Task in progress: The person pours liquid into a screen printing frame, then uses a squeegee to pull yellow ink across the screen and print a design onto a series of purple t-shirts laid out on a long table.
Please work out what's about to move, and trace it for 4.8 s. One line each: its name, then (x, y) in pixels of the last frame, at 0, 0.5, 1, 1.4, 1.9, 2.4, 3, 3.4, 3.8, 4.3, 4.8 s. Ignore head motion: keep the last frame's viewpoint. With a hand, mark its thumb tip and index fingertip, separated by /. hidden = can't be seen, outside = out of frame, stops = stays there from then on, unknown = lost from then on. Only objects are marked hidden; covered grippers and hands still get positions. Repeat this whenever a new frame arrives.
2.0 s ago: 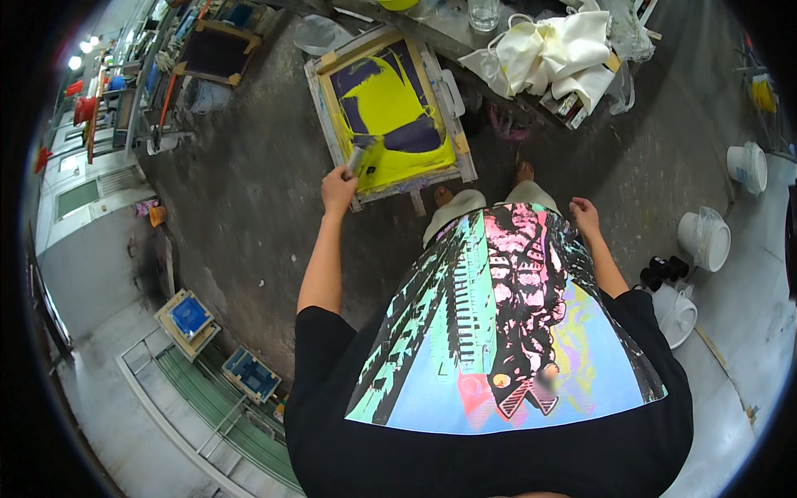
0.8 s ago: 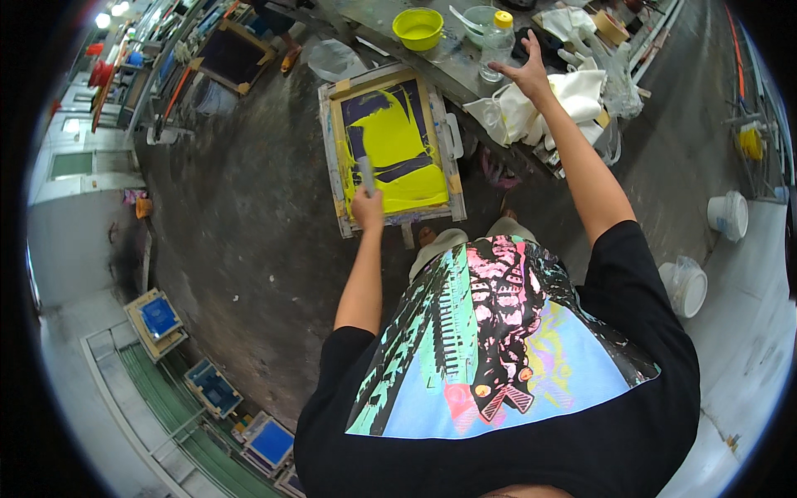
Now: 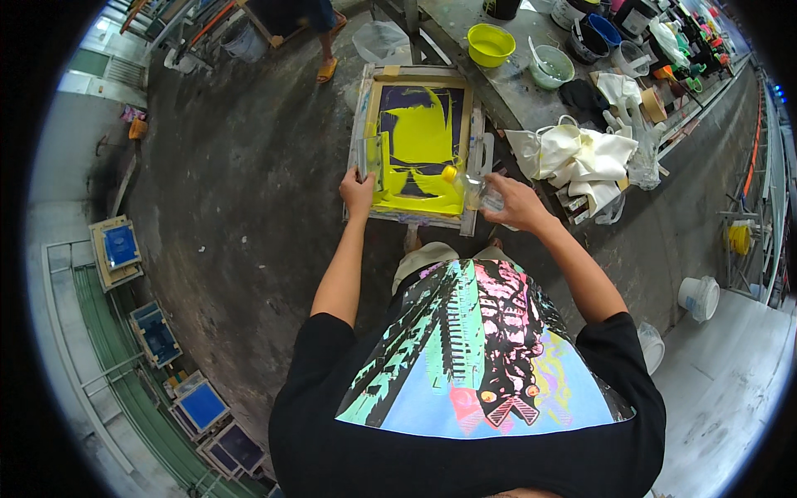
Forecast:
wooden screen printing frame with yellow ink: (418, 147) (418, 147) (418, 147) (418, 147) (418, 147) (418, 147) (418, 147) (418, 147) (418, 147) (415, 145) (297, 145)
metal-handled squeegee: (370, 159) (356, 164) (390, 168) (422, 177) (376, 174) (418, 196) (407, 169) (407, 174) (399, 167) (349, 161) (242, 179)
clear plastic bottle with yellow cap: (474, 190) (448, 193) (483, 190) (547, 92) (559, 82) stops
left hand: (371, 173)/(361, 171) (358, 174)/(349, 171) (395, 181)/(384, 178) (424, 187)/(412, 184) (373, 188)/(368, 174) (399, 202)/(415, 193) (412, 181)/(406, 179) (408, 187)/(402, 189) (402, 182)/(394, 181) (344, 165)/(344, 169) (232, 178)/(238, 183)
right hand: (486, 213)/(487, 178) (461, 210)/(458, 186) (492, 210)/(490, 174) (531, 107)/(552, 83) (542, 84)/(575, 80) (556, 156)/(583, 147) (520, 290)/(530, 285) (538, 279)/(541, 274) (479, 176)/(486, 177) (479, 142)/(489, 144) (359, 132)/(366, 133)

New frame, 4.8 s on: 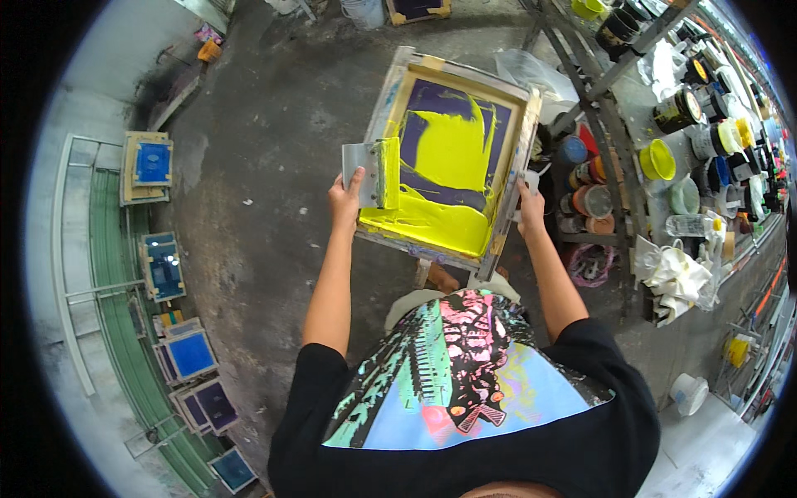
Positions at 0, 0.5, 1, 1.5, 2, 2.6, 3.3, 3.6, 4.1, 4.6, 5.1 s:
wooden screen printing frame with yellow ink: (447, 162) (319, 81) outside outside outside outside outside outside outside hidden hidden
metal-handled squeegee: (370, 173) (261, 139) (247, 36) outside outside outside outside outside hidden hidden hidden
left hand: (362, 168)/(359, 172) (248, 139)/(253, 144) (238, 28)/(243, 41) outside outside outside outside outside unknown
right hand: (518, 179)/(517, 180) (383, 68)/(393, 55) outside outside outside outside outside/(676, 1) (703, 14)/(703, 17) (714, 17)/(716, 21) unknown

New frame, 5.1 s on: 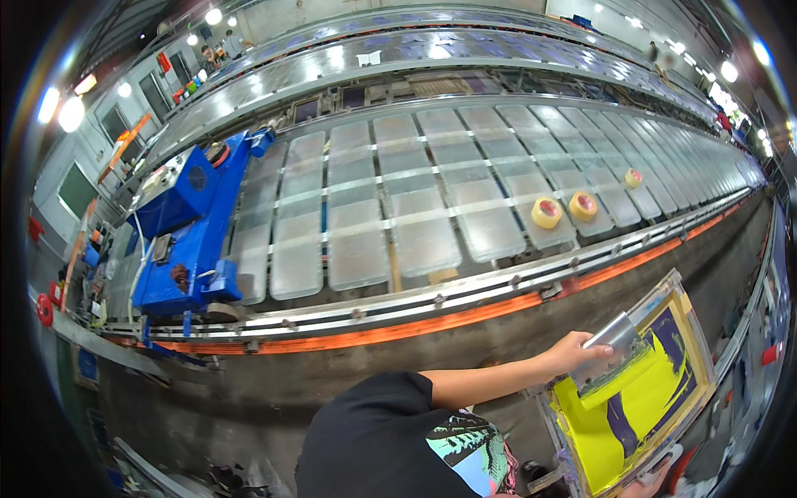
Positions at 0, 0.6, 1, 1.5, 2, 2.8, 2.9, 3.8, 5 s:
wooden screen printing frame with yellow ink: (629, 392) (712, 338) (735, 306) (750, 281) (761, 285) (774, 253) (774, 252) (780, 259) (780, 272)
metal-handled squeegee: (613, 355) (710, 307) (732, 279) (747, 252) (762, 259) (772, 235) (773, 233) (778, 242) (778, 262)
left hand: (612, 354)/(607, 357) (716, 298)/(708, 308) (735, 272)/(729, 281) (749, 247)/(745, 254) (763, 253)/(759, 261) (772, 229)/(769, 236) (773, 227)/(770, 234) (778, 238)/(776, 243) (780, 259)/(777, 263)
right hand: (670, 453)/(670, 442) (731, 350)/(726, 348) (750, 325)/(745, 325) (768, 329)/(764, 330) (770, 332)/(767, 332) (784, 285)/(781, 289) stops

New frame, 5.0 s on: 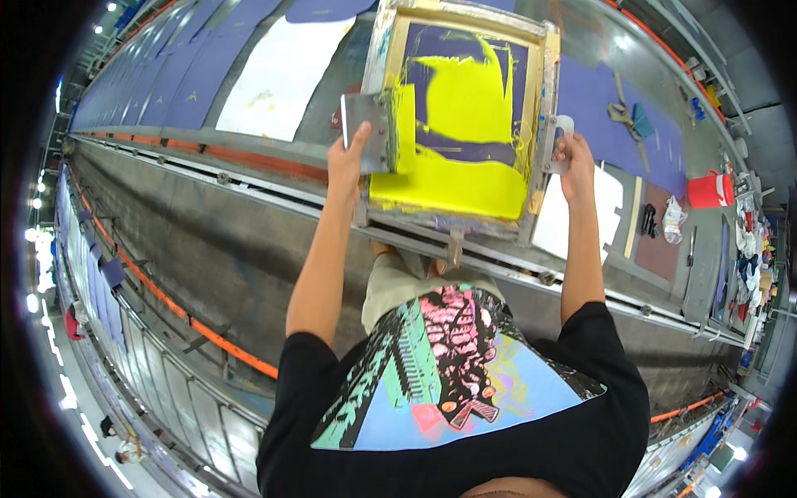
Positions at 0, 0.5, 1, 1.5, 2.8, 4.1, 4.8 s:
wooden screen printing frame with yellow ink: (457, 118) (446, 136) (440, 141) (441, 139) (444, 134) (361, 98) (356, 100)
metal-handled squeegee: (377, 131) (384, 139) (383, 122) (467, 83) (408, 165) (342, 152) (320, 136)
left hand: (367, 126)/(371, 131) (376, 133)/(379, 139) (378, 126)/(376, 127) (447, 82)/(455, 75) (390, 182)/(396, 165) (319, 172)/(336, 153) (314, 154)/(312, 151)
right hand: (567, 133)/(563, 127) (525, 148)/(524, 146) (518, 144)/(517, 144) (516, 142)/(515, 141) (519, 141)/(518, 138) (415, 101)/(415, 98) (405, 103)/(403, 102)

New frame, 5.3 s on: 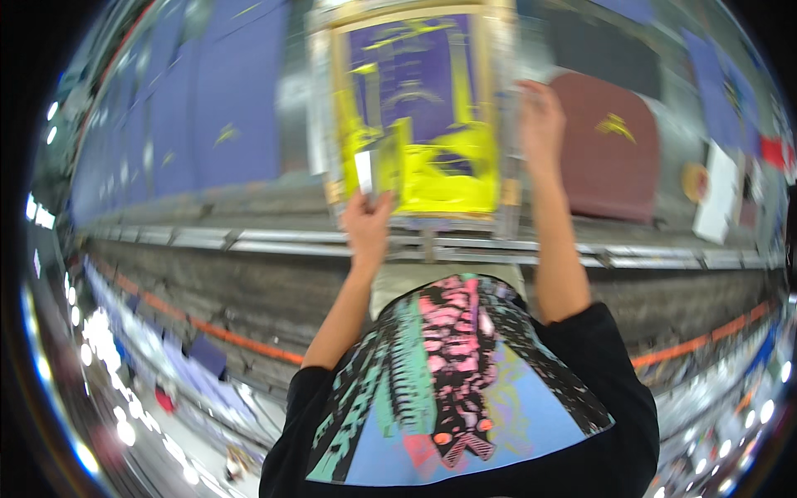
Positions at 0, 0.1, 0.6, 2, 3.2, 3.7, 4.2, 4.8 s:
wooden screen printing frame with yellow ink: (417, 112) (424, 117) (438, 107) (291, 119) (294, 120) (302, 129) (301, 126) (290, 127)
metal-handled squeegee: (381, 164) (398, 160) (413, 185) (250, 170) (265, 185) (253, 157) (298, 168) (288, 80)
left hand: (390, 195)/(382, 193) (396, 194)/(389, 183) (402, 214)/(401, 177) (263, 188)/(259, 188) (252, 195)/(259, 178) (246, 179)/(245, 171) (289, 175)/(297, 162) (275, 97)/(285, 83)
right hand: (524, 92)/(519, 86) (540, 92)/(535, 86) (589, 106)/(588, 102) (380, 86)/(379, 82) (371, 86)/(373, 83) (373, 83)/(374, 79) (373, 86)/(375, 83) (366, 91)/(370, 89)

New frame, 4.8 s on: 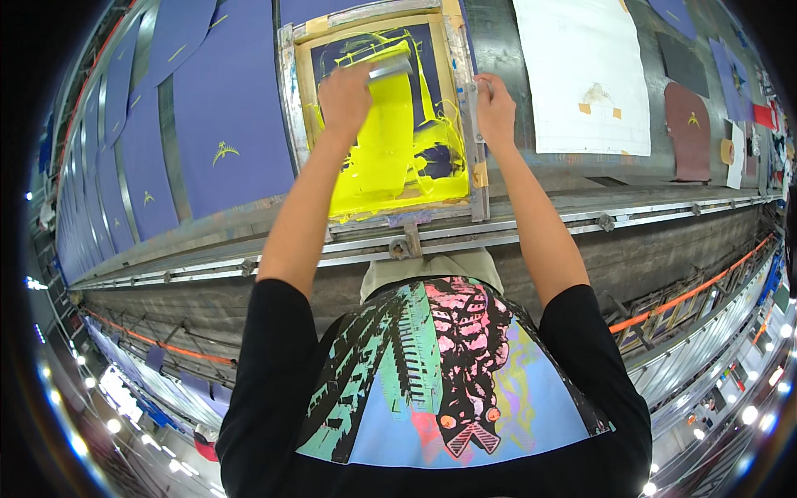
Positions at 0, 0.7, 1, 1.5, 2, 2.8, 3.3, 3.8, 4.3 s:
metal-handled squeegee: (379, 63) (377, 42) (385, 132) (398, 171) (370, 61) (372, 42) (392, 143) (416, 174) (388, 170)
left hand: (361, 83)/(373, 67) (351, 56)/(363, 43) (374, 147)/(388, 134) (383, 190)/(384, 169) (353, 76)/(353, 57) (344, 56)/(355, 43) (376, 154)/(390, 139) (402, 196)/(412, 171) (368, 191)/(367, 168)
right hand: (483, 82)/(480, 80) (482, 85)/(479, 82) (484, 85)/(481, 82) (483, 82)/(480, 80) (483, 83)/(480, 80) (481, 84)/(478, 81) (480, 82)/(477, 79) (475, 65)/(470, 63) (483, 81)/(478, 79)

